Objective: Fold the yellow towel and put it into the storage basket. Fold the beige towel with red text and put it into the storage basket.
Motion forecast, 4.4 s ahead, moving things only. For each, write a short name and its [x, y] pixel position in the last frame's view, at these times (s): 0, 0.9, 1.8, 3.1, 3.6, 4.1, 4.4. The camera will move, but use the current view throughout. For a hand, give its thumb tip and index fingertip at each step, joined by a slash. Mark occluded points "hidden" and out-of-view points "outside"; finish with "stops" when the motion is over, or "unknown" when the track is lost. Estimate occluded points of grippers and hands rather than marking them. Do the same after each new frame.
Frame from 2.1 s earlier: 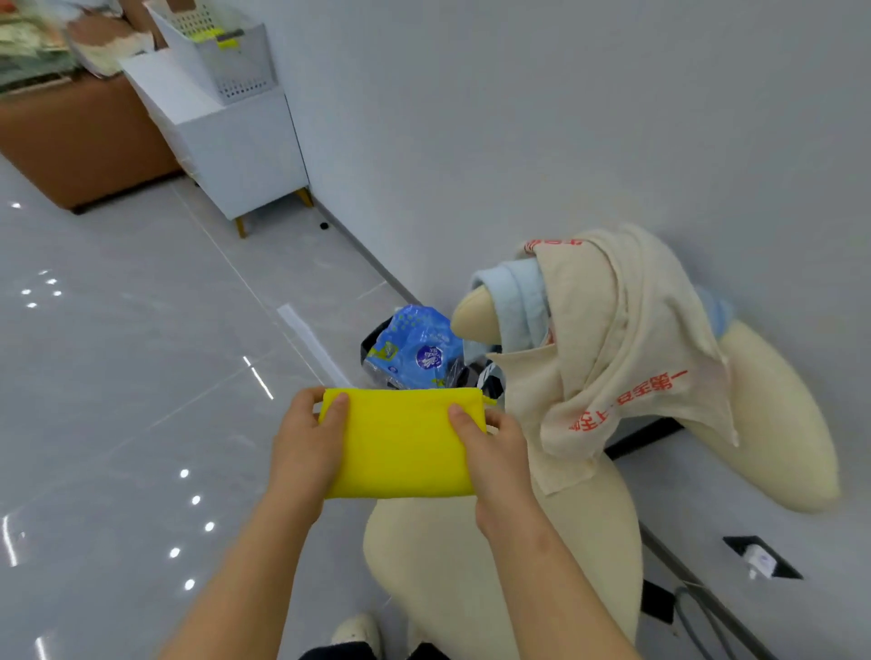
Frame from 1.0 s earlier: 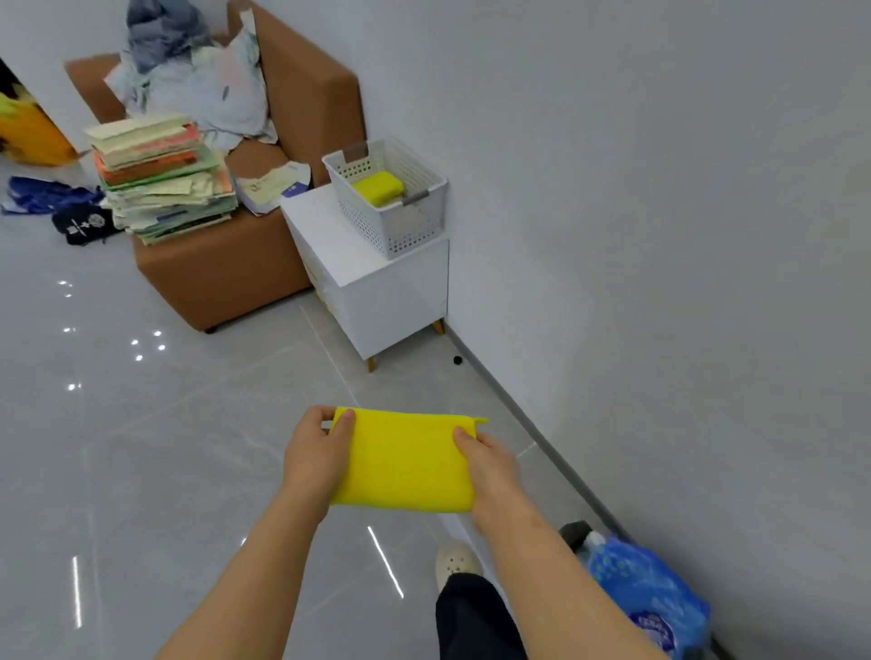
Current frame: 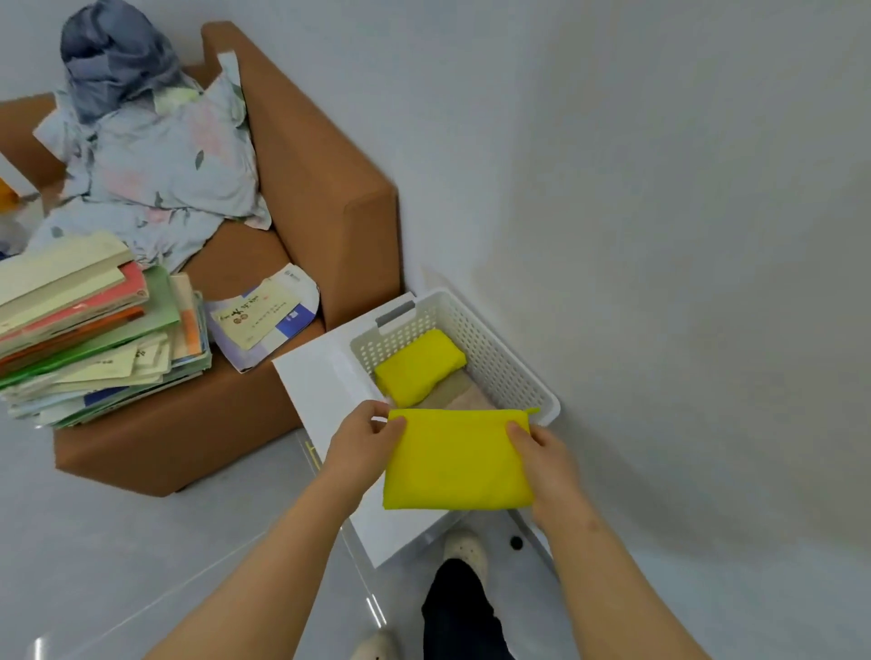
folded yellow towel: [457, 459] [451, 415] [445, 422] [448, 406] [467, 397] [467, 397] hidden
left hand: [399, 410]/[399, 411] [409, 400]/[409, 402] [400, 402]/[403, 409] [431, 385]/[434, 376] [478, 394]/[486, 383] outside unknown
right hand: [510, 425]/[506, 421] [481, 360]/[480, 353] [479, 368]/[471, 368] [468, 380]/[469, 366] [529, 439]/[538, 421] outside unknown

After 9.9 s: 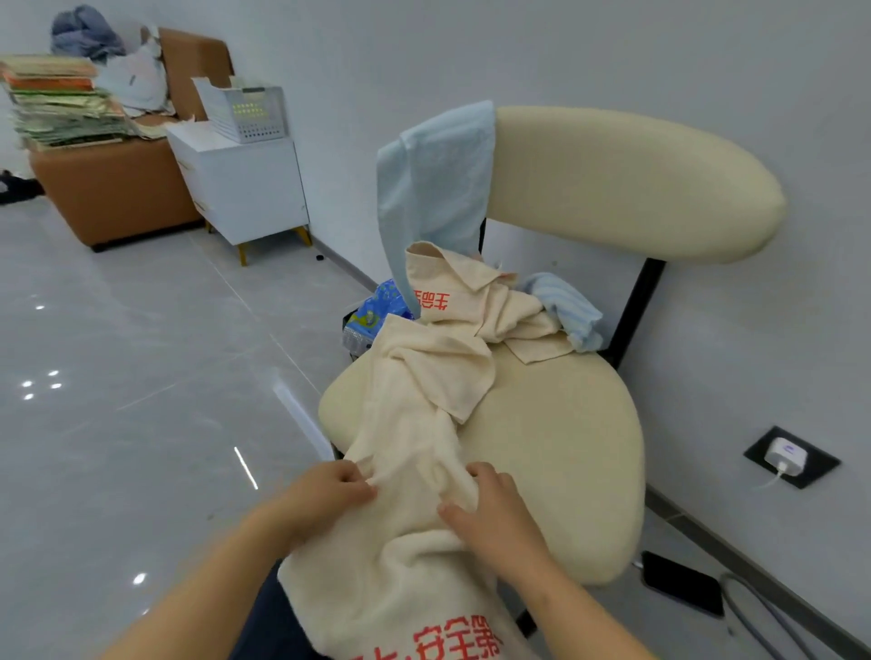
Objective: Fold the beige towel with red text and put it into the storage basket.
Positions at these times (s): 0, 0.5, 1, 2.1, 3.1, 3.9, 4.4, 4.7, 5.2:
beige towel with red text and red band: [406, 497] [434, 489] [433, 482] [484, 462] [484, 451] [484, 431] [489, 436] [491, 464] [481, 507]
left hand: [378, 494]/[356, 500] [391, 425]/[374, 425] [396, 400]/[387, 412] [416, 398]/[434, 374] [474, 405]/[470, 378] [422, 333]/[420, 328] [446, 373]/[445, 355] [431, 442]/[426, 431] [382, 499]/[390, 489]
right hand: [437, 503]/[454, 477] [494, 464]/[507, 431] [473, 452]/[482, 451] [557, 422]/[571, 431] [517, 411]/[528, 383] [560, 340]/[559, 343] [548, 385]/[551, 367] [539, 464]/[529, 443] outside/[435, 585]

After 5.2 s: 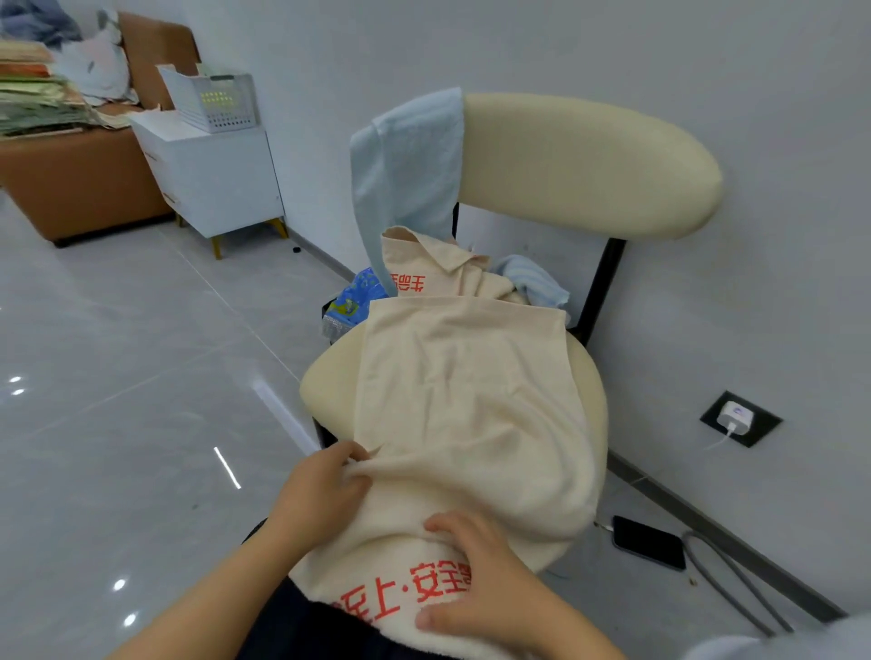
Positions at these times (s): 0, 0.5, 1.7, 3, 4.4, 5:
beige towel with red text and red band: [456, 463] [463, 441] [472, 416] [450, 443] [468, 428] [463, 423]
left hand: [365, 463]/[371, 454] [446, 541]/[439, 530] [421, 470]/[426, 414] [353, 459]/[325, 425] [391, 324]/[394, 329] [400, 323]/[379, 321]
right hand: [411, 628]/[415, 532] [450, 542]/[441, 558] [502, 449]/[512, 434] [536, 482]/[529, 467] [579, 357]/[574, 359] [564, 359]/[566, 364]

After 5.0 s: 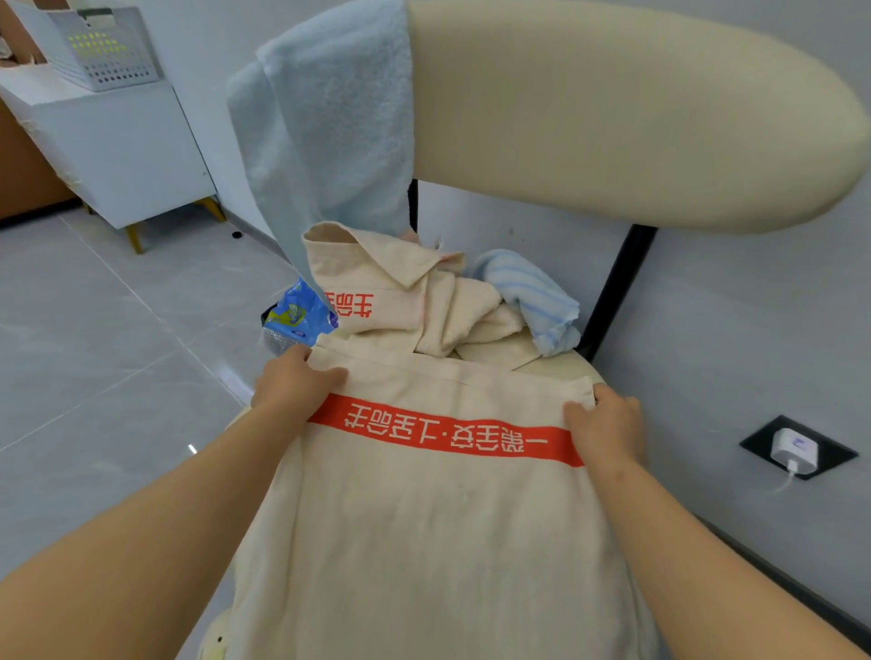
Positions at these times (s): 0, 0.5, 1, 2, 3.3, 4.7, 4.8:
beige towel with red text and red band: [442, 510] [440, 505] [444, 504] [548, 531] [439, 509] [438, 526] [438, 529]
left hand: [342, 366]/[314, 361] [356, 366]/[337, 355] [325, 301]/[318, 316] outside [336, 394]/[338, 363] [223, 546]/[220, 524] [228, 544]/[221, 514]
right hand: [578, 403]/[579, 406] [573, 406]/[560, 392] [604, 356]/[604, 361] unknown

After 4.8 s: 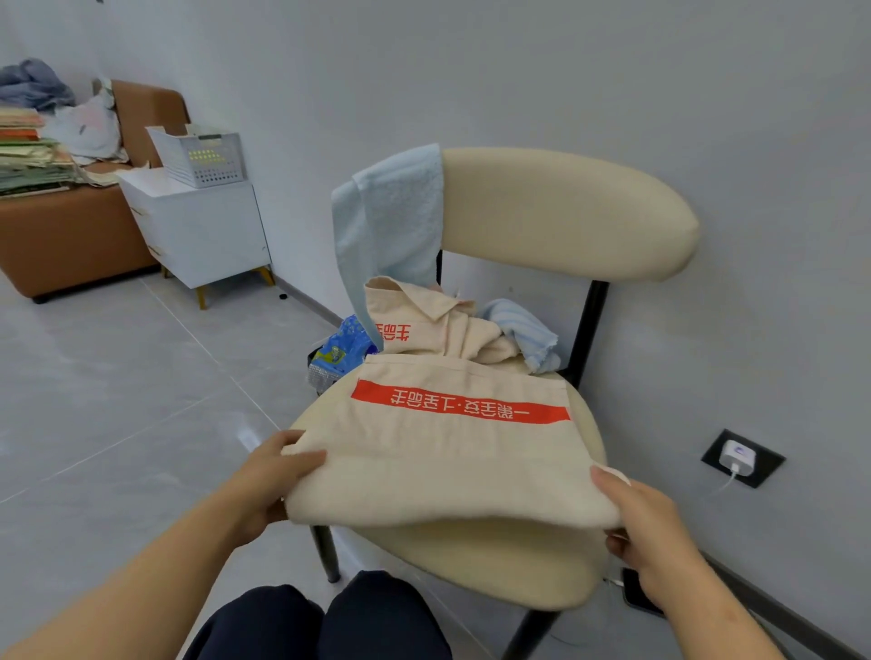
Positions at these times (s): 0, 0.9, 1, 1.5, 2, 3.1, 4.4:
beige towel with red text and red band: [456, 446] [457, 460] [456, 461] [455, 461] [452, 460] [459, 494] [463, 426]
left hand: [326, 454]/[318, 442] [355, 478]/[374, 464] [370, 479]/[385, 478] [389, 505]/[369, 510] [302, 467]/[292, 475] [306, 522]/[296, 526] [357, 359]/[364, 363]
right hand: [589, 472]/[586, 481] [547, 485]/[544, 485] [545, 485]/[545, 485] [545, 487]/[543, 486] [574, 494]/[575, 502] [595, 577]/[612, 586] [597, 402]/[588, 398]

